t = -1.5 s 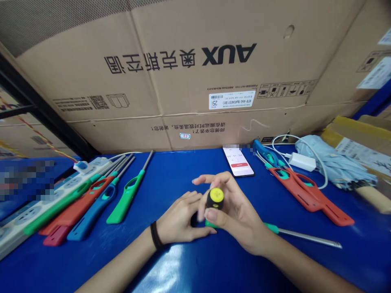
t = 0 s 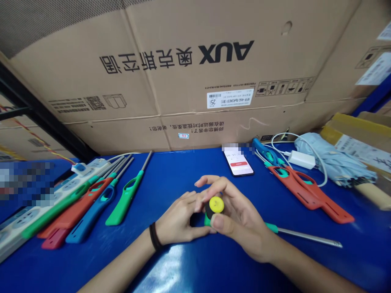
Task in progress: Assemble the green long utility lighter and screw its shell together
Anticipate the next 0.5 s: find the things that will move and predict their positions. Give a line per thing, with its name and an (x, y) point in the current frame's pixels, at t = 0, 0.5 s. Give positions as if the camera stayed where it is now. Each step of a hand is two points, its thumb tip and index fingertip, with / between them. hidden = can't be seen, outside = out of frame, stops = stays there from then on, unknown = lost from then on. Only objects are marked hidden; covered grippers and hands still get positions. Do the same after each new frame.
black and yellow screwdriver: (214, 208) (223, 199)
right hand: (216, 213)/(206, 203) (220, 205)/(216, 195)

